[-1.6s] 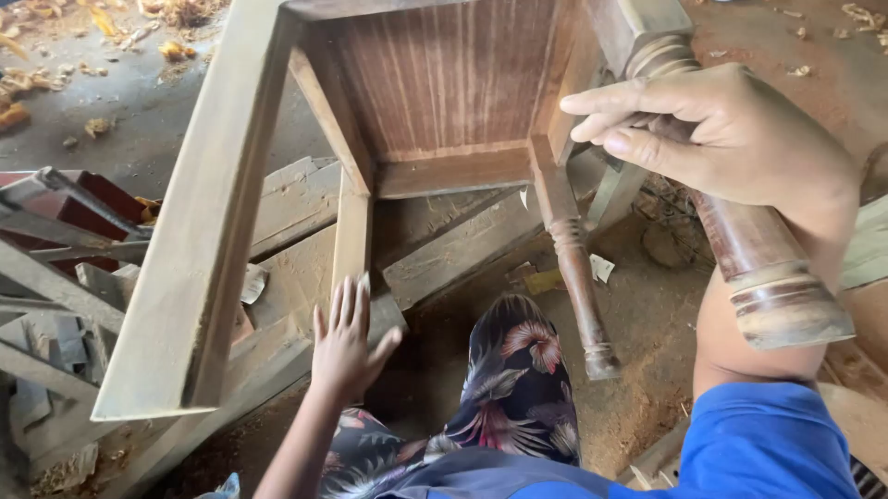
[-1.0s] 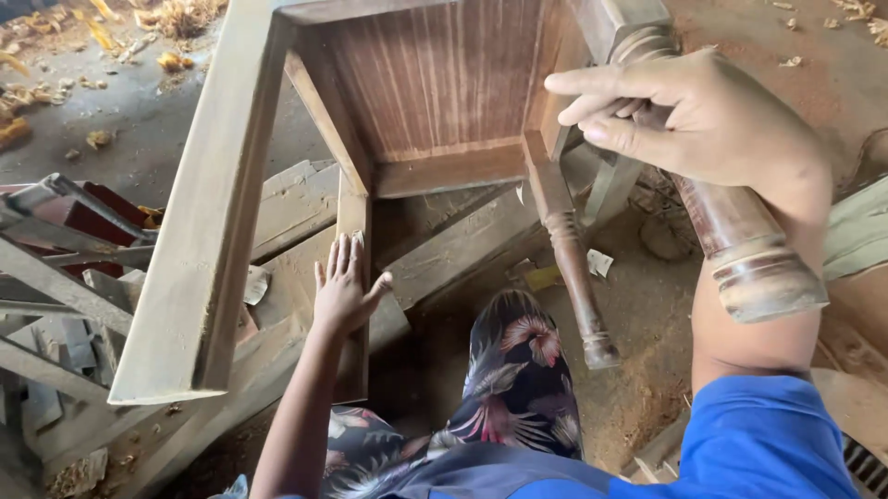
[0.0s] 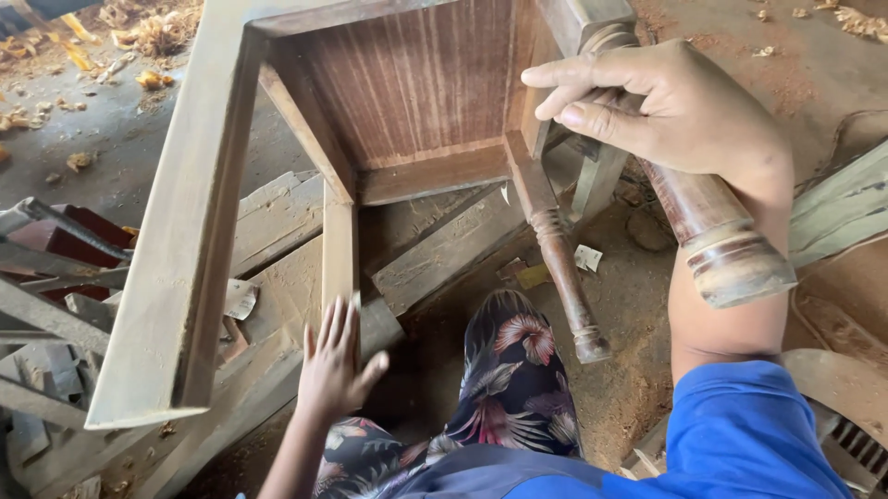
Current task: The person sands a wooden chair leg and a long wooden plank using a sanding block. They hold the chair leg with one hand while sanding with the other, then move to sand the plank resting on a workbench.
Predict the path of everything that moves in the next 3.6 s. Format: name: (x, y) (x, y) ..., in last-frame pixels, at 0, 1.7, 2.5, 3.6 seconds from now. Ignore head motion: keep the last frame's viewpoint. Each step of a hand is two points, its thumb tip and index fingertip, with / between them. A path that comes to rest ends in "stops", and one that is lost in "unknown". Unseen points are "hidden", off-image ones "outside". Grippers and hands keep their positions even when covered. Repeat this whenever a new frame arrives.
small folded piece of sandpaper: (354, 302) (353, 286) (352, 318) (354, 254)
left hand: (388, 357)/(354, 303) (379, 334)/(352, 283) (383, 370)/(353, 316) (388, 295)/(353, 251)

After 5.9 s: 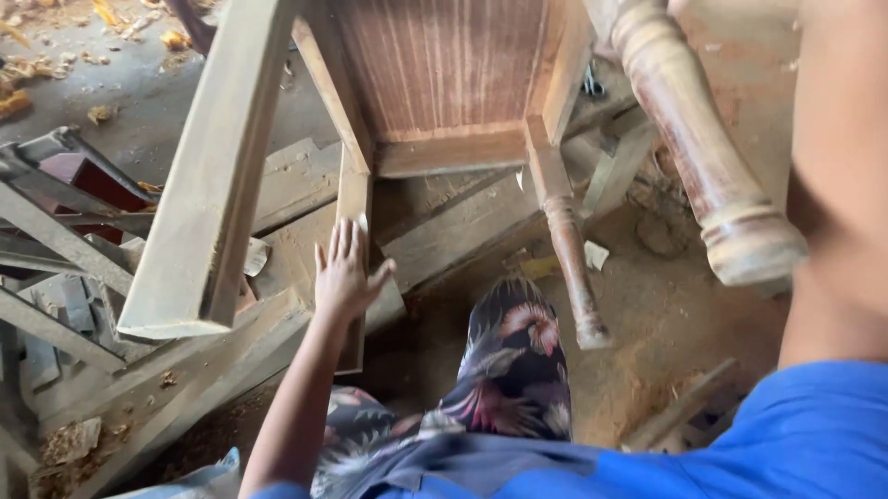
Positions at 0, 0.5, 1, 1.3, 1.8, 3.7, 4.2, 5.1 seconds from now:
small folded piece of sandpaper: (361, 225) (360, 206) (368, 233) (363, 212) (360, 230) (363, 217) (363, 210) (369, 242)
left hand: (396, 265)/(359, 227) (391, 243)/(358, 207) (398, 278)/(368, 233) (396, 253)/(362, 215) (392, 273)/(358, 229) (392, 252)/(361, 220) (391, 249)/(359, 214) (398, 290)/(367, 242)

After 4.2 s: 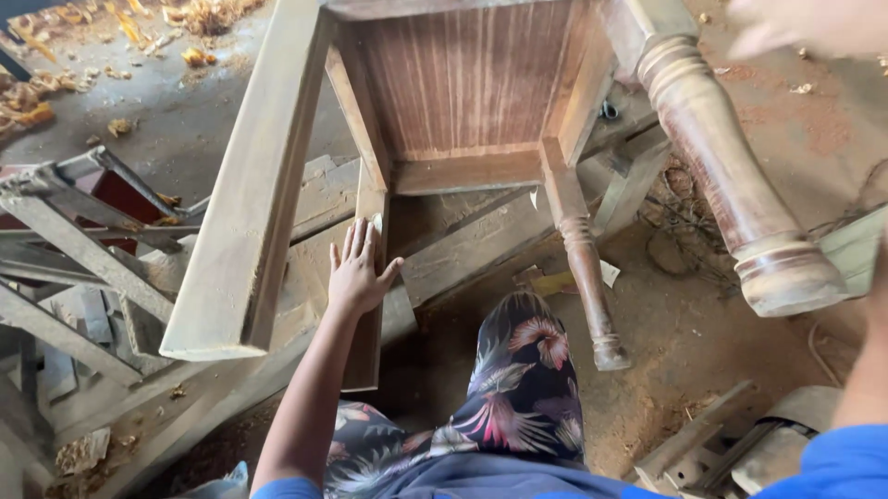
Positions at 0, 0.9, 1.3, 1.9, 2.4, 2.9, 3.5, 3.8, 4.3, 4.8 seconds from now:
small folded piece of sandpaper: (376, 223) (382, 255) (364, 248) (375, 324) (375, 233) (372, 324) (373, 266) (370, 275) (385, 281) (373, 233)
left hand: (403, 262)/(372, 227) (411, 304)/(380, 255) (396, 289)/(360, 250) (415, 382)/(372, 322) (403, 277)/(370, 235) (402, 386)/(367, 328) (408, 313)/(369, 266) (403, 320)/(363, 273) (411, 338)/(378, 282) (403, 283)/(367, 237)

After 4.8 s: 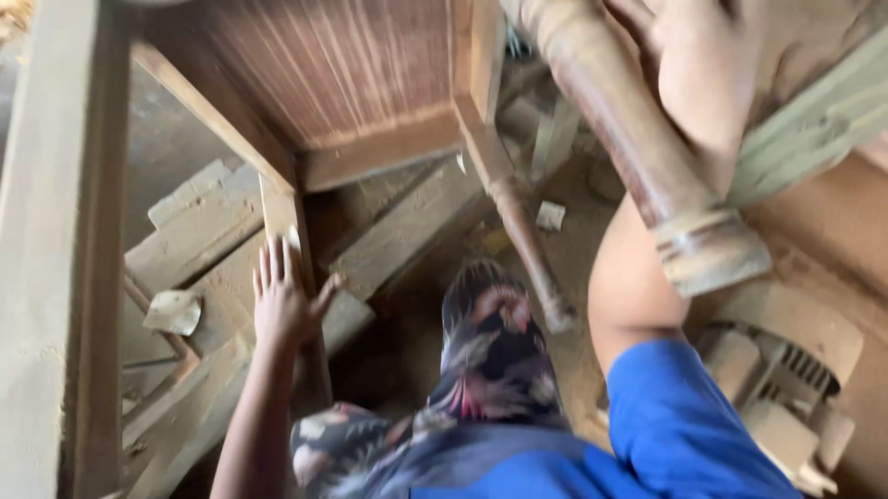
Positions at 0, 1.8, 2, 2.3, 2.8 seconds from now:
small folded piece of sandpaper: (291, 240) (300, 273) (310, 298) (302, 276) (307, 295)
left hand: (339, 286)/(287, 245) (359, 317)/(298, 278) (365, 347)/(306, 303) (350, 319)/(296, 280) (358, 340)/(304, 299)

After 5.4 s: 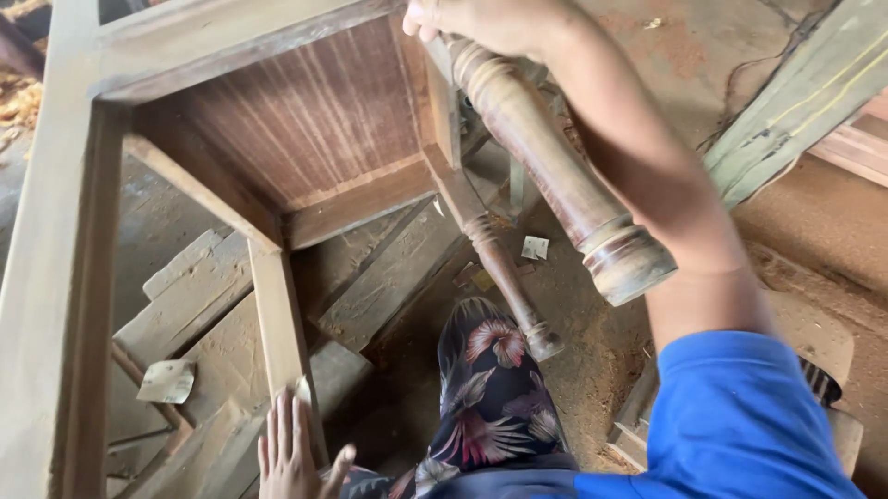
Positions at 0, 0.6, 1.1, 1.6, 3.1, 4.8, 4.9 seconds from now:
small folded piece of sandpaper: (302, 391) (281, 286) (272, 273) (295, 314) (309, 400) (307, 344) (309, 355)
left hand: (360, 456)/(295, 401) (332, 320)/(277, 291) (320, 298)/(265, 274) (342, 358)/(293, 319) (364, 457)/(304, 409) (347, 392)/(304, 344) (341, 408)/(307, 360)

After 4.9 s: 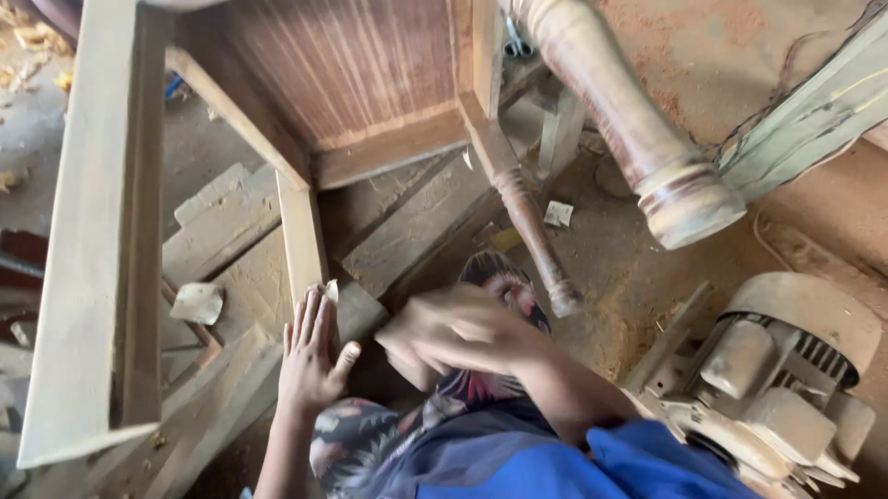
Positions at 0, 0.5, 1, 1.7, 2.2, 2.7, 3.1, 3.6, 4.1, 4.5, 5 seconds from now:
small folded piece of sandpaper: (329, 291) (340, 273) hidden hidden hidden hidden hidden hidden hidden (313, 346) (302, 302)
left hand: (358, 343)/(327, 296) (283, 376)/(266, 340) (288, 388)/(249, 367) (283, 398)/(257, 372) (274, 396)/(255, 366) (271, 413)/(234, 384) (295, 403)/(261, 389) (286, 404)/(244, 392) (302, 403)/(263, 397) (351, 383)/(293, 370) (359, 383)/(312, 367)
right hand: (425, 338)/(433, 346) (310, 323)/(301, 291) (293, 320)/(286, 279) (285, 270)/(280, 227) (284, 275)/(278, 226) (289, 298)/(276, 257) (293, 300)/(272, 268) (294, 266)/(281, 235) (284, 279)/(270, 247) (324, 375)/(305, 367) (320, 332)/(294, 319)

